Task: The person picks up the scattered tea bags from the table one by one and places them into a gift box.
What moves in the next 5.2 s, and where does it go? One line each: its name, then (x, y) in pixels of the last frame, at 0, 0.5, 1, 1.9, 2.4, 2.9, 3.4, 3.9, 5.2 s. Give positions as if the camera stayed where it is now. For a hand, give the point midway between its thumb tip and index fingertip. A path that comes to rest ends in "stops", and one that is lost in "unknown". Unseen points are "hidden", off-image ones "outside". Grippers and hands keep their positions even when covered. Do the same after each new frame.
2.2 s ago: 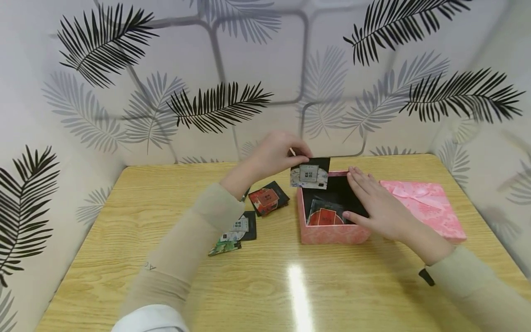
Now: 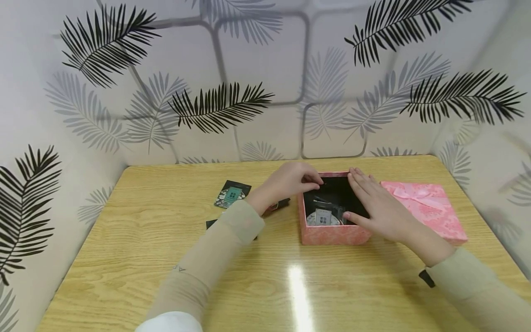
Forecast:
teal and black tea bag: (232, 195) (232, 195) (232, 195) (232, 195) (234, 196) (233, 197) (232, 195) (228, 190) (278, 169)
left hand: (317, 184) (295, 174) (265, 168) (236, 175) (236, 182) (238, 186) (234, 184) (225, 177) (264, 157)

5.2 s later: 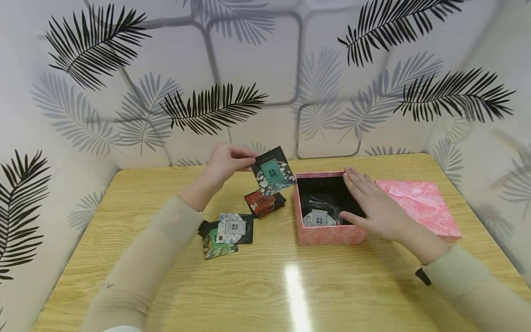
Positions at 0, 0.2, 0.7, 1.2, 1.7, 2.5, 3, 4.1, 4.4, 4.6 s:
teal and black tea bag: (273, 171) (289, 174) (317, 189) (323, 203) (325, 212) stops
left hand: (258, 158) (273, 160) (302, 171) (314, 183) (317, 186) (293, 176) (264, 178) (226, 194) (224, 201) (225, 204)

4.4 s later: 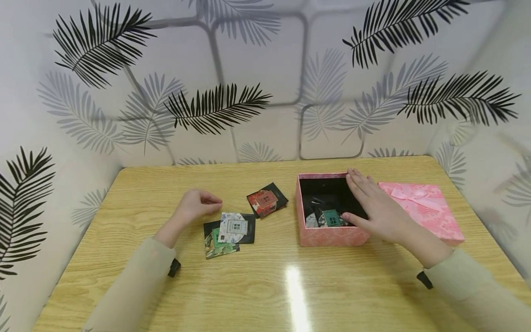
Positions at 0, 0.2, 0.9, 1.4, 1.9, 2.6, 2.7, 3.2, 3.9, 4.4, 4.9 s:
white and black tea bag: (236, 228) (236, 228) (238, 230) (236, 227) (234, 216) (253, 198) (257, 195) (281, 183) (315, 186) (322, 197) (324, 205)
left hand: (227, 201) (227, 203) (231, 210) (229, 208) (226, 197) (246, 177) (250, 175) (272, 162) (304, 166) (317, 174) (323, 182)

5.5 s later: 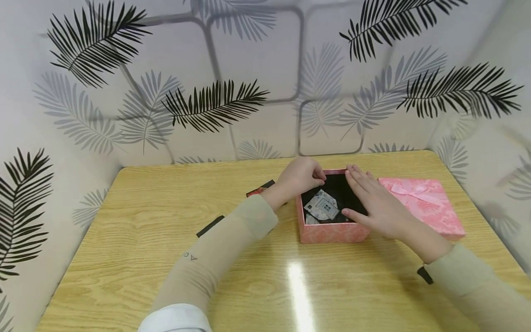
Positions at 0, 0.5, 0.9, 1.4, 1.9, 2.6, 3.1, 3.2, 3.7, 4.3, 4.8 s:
green and black tea bag: (210, 226) (210, 226) (210, 226) (210, 226) (210, 226) (210, 226) (210, 226) (210, 226) (219, 237) stops
left hand: (321, 180) (313, 176) (296, 174) (268, 177) (243, 186) (230, 202) (228, 212) (228, 214) (229, 217) stops

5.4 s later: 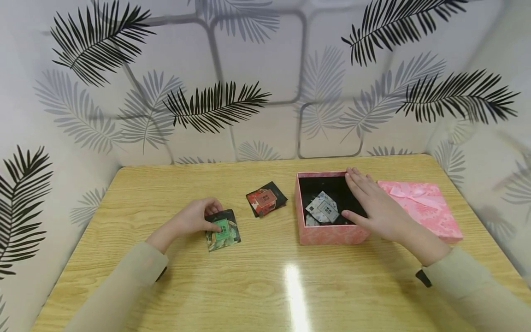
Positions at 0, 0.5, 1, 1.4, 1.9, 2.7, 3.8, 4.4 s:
green and black tea bag: (222, 230) (224, 219) (227, 210) (236, 196) (261, 179) (311, 180) (324, 204) (325, 210)
left hand: (228, 217) (226, 203) (229, 193) (237, 178) (262, 161) (308, 161) (322, 184) (315, 176)

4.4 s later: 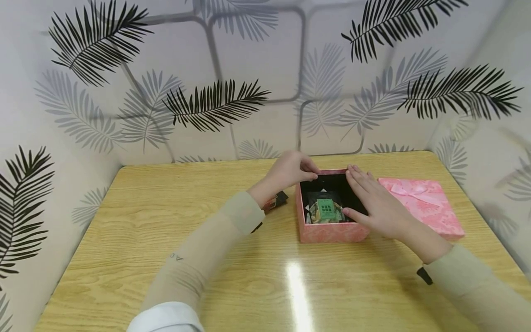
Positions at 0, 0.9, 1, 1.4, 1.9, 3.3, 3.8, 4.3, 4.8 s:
red and black tea bag: (276, 200) (276, 200) (276, 200) (276, 200) (276, 200) (267, 190) (266, 181) (280, 169) (303, 169)
left hand: (315, 174) (284, 171) (281, 172) (269, 173) (268, 175) (263, 177) (256, 166) (267, 151) (287, 150)

